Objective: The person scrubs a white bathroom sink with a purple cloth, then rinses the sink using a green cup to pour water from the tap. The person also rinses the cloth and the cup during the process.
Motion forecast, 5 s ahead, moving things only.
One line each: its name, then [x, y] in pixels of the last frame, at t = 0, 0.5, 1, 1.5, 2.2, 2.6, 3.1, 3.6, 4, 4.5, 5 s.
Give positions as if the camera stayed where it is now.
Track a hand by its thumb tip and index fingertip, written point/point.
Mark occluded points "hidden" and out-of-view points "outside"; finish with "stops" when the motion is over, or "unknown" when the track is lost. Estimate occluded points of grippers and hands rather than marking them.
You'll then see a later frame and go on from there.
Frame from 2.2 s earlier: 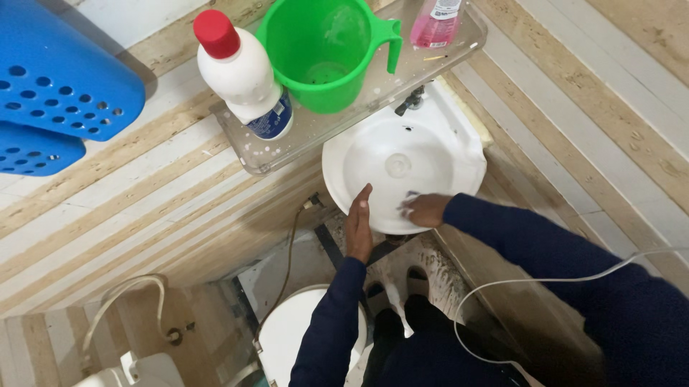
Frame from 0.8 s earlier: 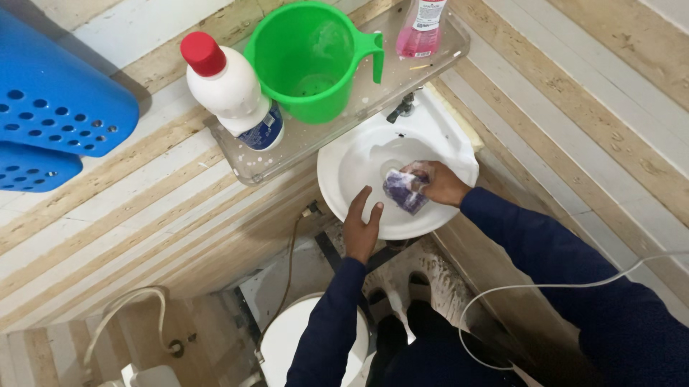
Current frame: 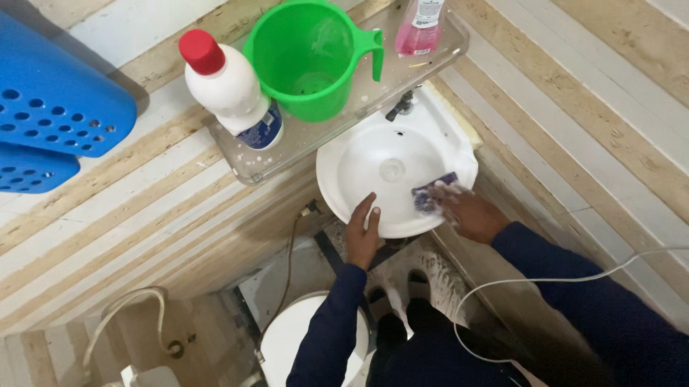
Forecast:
purple scrubbing cloth: [433, 193] [444, 171] [436, 190] [428, 198] [406, 215] [384, 223] [369, 218] [374, 220] [358, 214] [345, 205] [341, 202]
left hand: [377, 208]/[374, 194] [397, 209]/[398, 194] [401, 213]/[404, 199] [391, 214]/[393, 199] [379, 218]/[382, 201] [366, 218]/[373, 201] [349, 220]/[357, 201] [336, 225]/[345, 205] [329, 223]/[335, 200] [318, 218]/[326, 198] [318, 217]/[327, 197]
right hand: [441, 214]/[431, 192] [429, 208]/[441, 176] [441, 218]/[433, 190] [441, 206]/[425, 198] [414, 226]/[399, 207] [395, 238]/[388, 214] [375, 232]/[372, 213] [388, 238]/[376, 209] [362, 232]/[363, 204] [348, 223]/[352, 196] [342, 220]/[349, 189]

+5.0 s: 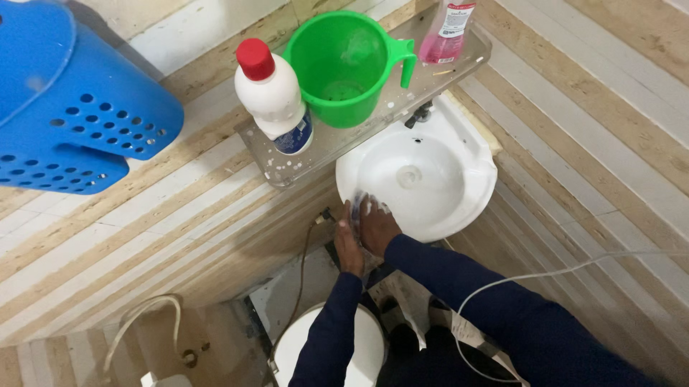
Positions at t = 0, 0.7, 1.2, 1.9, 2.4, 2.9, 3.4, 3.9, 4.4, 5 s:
purple scrubbing cloth: [360, 209] [362, 211] [354, 200] [353, 181] [351, 181] [353, 190] [351, 174] [369, 166] [375, 158] [392, 151]
left hand: [341, 222]/[348, 202] [337, 225]/[343, 207] [334, 218]/[340, 200] [338, 200]/[341, 184] [339, 203]/[343, 189] [340, 210]/[346, 196] [341, 199]/[342, 184] [358, 180]/[352, 167] [367, 180]/[361, 165] [367, 184]/[362, 171]
right hand: [360, 226]/[367, 195] [383, 242]/[365, 212] [360, 224]/[352, 198] [348, 214]/[343, 185] [351, 218]/[343, 190] [351, 222]/[347, 195] [345, 210]/[341, 178] [354, 195]/[352, 166] [366, 181]/[361, 158] [395, 169]/[396, 138]

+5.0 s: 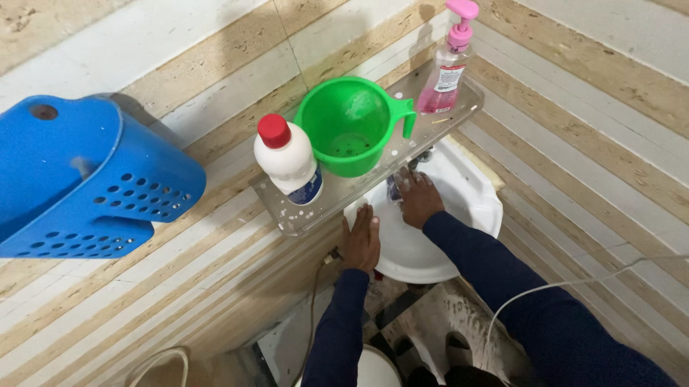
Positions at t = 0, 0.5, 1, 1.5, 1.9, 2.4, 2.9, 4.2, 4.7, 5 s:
purple scrubbing cloth: [396, 186] [406, 182] [427, 184] [443, 187] [452, 194] [443, 211] [462, 202] [436, 237] [452, 209] [447, 237]
left hand: [375, 220]/[369, 207] [394, 213]/[385, 200] [411, 210]/[401, 198] [418, 219]/[411, 206] [424, 227]/[416, 214] [425, 231]/[418, 216] [426, 233]/[419, 218] [421, 236]/[418, 224] stops
right hand: [401, 203]/[400, 174] [407, 199]/[406, 172] [420, 206]/[427, 174] [434, 212]/[442, 186] [451, 211]/[453, 208] [452, 216]/[454, 216] [471, 204]/[475, 193] [443, 244]/[440, 232] [461, 217]/[457, 199] [460, 242]/[450, 233]

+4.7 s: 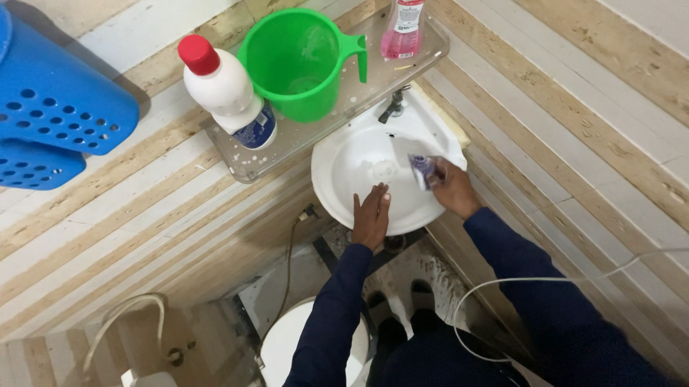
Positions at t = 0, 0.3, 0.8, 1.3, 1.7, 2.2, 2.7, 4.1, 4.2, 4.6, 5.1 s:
purple scrubbing cloth: [423, 170] [417, 198] [404, 203] [394, 208] [384, 206] [372, 191] [378, 212] [377, 170] [382, 171] [393, 175] [392, 176]
left hand: [387, 197]/[387, 186] [387, 196]/[386, 186] [376, 196]/[378, 189] [377, 195]/[378, 191] [373, 194]/[374, 188] [366, 197]/[364, 191] [364, 195]/[364, 189] [361, 193]/[359, 188] [361, 194]/[360, 189] stops
right hand: [431, 177]/[429, 159] [429, 203]/[421, 194] [399, 212]/[409, 213] [397, 218]/[406, 221] [377, 219]/[376, 210] [373, 212]/[367, 199] [391, 220]/[394, 218] [381, 191]/[378, 174] [382, 189]/[381, 169] [393, 197]/[401, 192] [402, 211]/[398, 204]

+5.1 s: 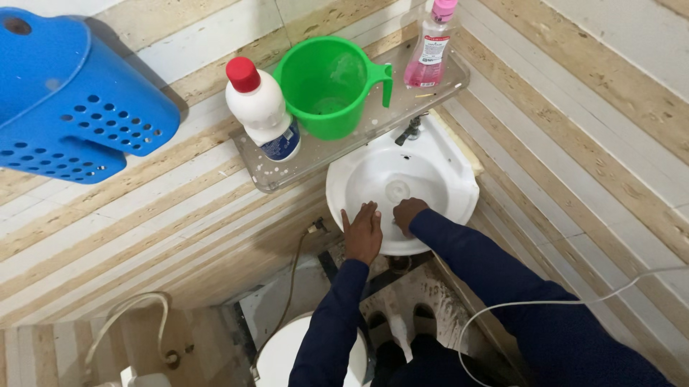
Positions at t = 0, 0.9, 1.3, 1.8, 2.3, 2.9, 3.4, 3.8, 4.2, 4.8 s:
purple scrubbing cloth: [404, 195] [403, 196] [408, 194] [402, 199] [400, 202] [401, 204] [397, 199] [401, 194] [411, 177] [386, 198]
left hand: [378, 213]/[376, 205] [384, 218]/[382, 204] [381, 217]/[380, 205] [394, 206]/[383, 190] [391, 208]/[389, 193] [390, 204]/[389, 193] [388, 197]/[386, 187] [380, 198]/[378, 187] [380, 201]/[379, 191] [368, 199]/[369, 190]
right hand: [411, 230]/[407, 223] [400, 204]/[407, 178] [415, 210]/[402, 185] [404, 202]/[397, 187] [406, 207]/[399, 194] [416, 203]/[405, 191] [400, 205]/[397, 189] [407, 199]/[396, 184] [404, 183]/[408, 172] [388, 209]/[388, 201]

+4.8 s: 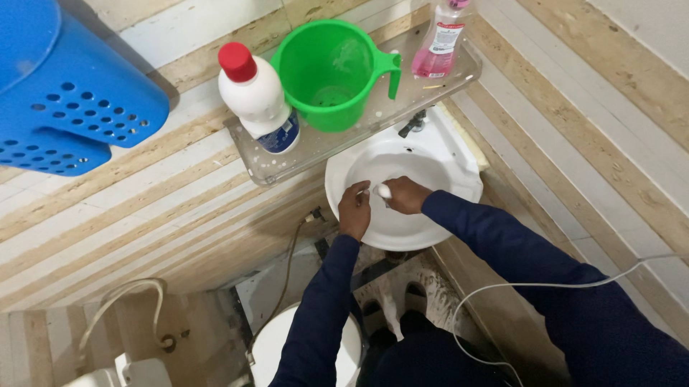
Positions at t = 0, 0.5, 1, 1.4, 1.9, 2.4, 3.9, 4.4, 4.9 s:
purple scrubbing cloth: [384, 191] [379, 191] [382, 193] [383, 195] [400, 189] [380, 210] [392, 225] [405, 225] [411, 220]
left hand: [366, 192]/[367, 183] [362, 192]/[366, 184] [365, 193]/[367, 185] [365, 193]/[367, 184] [364, 193]/[366, 185] [365, 195]/[366, 186] [364, 213]/[366, 200] stops
right hand: [386, 203]/[386, 195] [385, 202]/[381, 191] [394, 205]/[385, 184] [385, 197]/[387, 189] [412, 191]/[404, 175] [391, 213]/[387, 208] [407, 236]/[402, 229] [405, 232]/[412, 226] [415, 219]/[418, 213]

